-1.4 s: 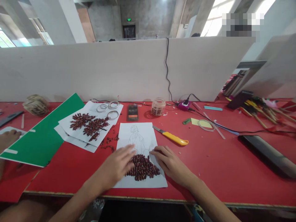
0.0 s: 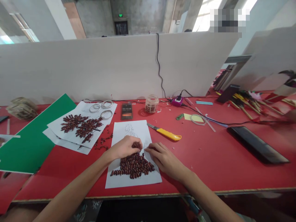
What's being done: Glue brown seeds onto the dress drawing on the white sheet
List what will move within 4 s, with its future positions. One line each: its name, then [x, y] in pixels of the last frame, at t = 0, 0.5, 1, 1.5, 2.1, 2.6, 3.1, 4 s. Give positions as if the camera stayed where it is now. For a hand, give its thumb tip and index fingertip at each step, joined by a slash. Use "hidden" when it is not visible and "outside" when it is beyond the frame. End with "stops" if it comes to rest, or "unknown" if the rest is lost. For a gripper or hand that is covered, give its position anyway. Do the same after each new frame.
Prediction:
left hand: [139, 151]/[143, 151] [140, 152]/[145, 151] [141, 152]/[145, 153] [139, 153]/[144, 154] [139, 150]/[144, 152] [136, 160]/[142, 152] [136, 166]/[141, 150] [126, 145]/[129, 144]

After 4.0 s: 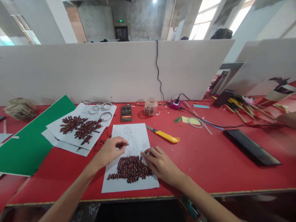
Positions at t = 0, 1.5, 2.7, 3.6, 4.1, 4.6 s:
thin white strip: hidden hidden hidden [96, 132] [129, 147] [137, 148]
left hand: [125, 147]/[128, 146] [141, 152]/[142, 153] [137, 167]/[141, 157] [101, 140]/[102, 143] [136, 149]/[137, 146] [143, 150]/[141, 147]
right hand: [147, 160]/[139, 154] [149, 161]/[141, 157] [142, 172]/[139, 160] [151, 156]/[144, 149] [152, 152]/[146, 145] [144, 153]/[141, 152]

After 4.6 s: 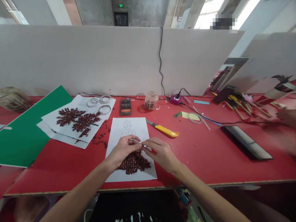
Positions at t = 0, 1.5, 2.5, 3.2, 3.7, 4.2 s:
left hand: [143, 144]/[140, 141] [125, 170]/[128, 150] [132, 176]/[135, 154] [113, 152]/[121, 144] [109, 128]/[114, 131] [110, 131]/[112, 134]
right hand: [144, 147]/[141, 146] [148, 162]/[141, 156] [144, 168]/[135, 157] [136, 180]/[130, 153] [131, 181]/[126, 154] [132, 176]/[126, 155]

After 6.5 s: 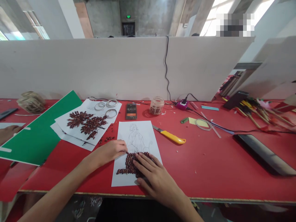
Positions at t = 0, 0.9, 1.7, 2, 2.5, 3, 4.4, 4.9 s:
brown seed: hidden hidden hidden [121, 142] hidden hidden hidden [127, 148]
left hand: [126, 151]/[128, 154] [128, 146]/[124, 152] [113, 136]/[114, 140] [117, 140]/[118, 143] [125, 146]/[126, 151] [125, 149]/[128, 150] [123, 163]/[132, 151] [105, 136]/[109, 137]

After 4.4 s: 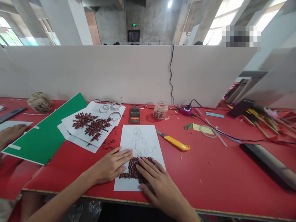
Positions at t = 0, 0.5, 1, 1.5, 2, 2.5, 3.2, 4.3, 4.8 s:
left hand: [125, 168]/[135, 156] [109, 139]/[112, 140] [111, 140]/[114, 142] [128, 149]/[129, 151] [130, 148]/[130, 151] [123, 153]/[133, 150] [130, 160]/[131, 150] [130, 158]/[131, 150] [130, 155]/[132, 149]

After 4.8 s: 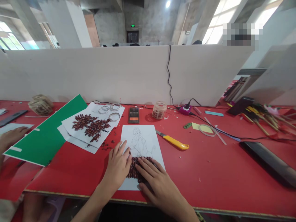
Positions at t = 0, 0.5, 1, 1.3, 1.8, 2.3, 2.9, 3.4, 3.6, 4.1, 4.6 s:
brown seed: hidden hidden hidden hidden hidden hidden [127, 141] [131, 146] [131, 148] hidden hidden
left hand: [129, 154]/[131, 148] [129, 151]/[131, 153] [129, 151]/[131, 153] [128, 155]/[131, 147] [110, 139]/[114, 138] [112, 141]/[116, 143] [126, 143]/[128, 143] [132, 147]/[135, 149] [131, 145]/[133, 145] [132, 147]/[132, 152] [131, 152]/[135, 156]

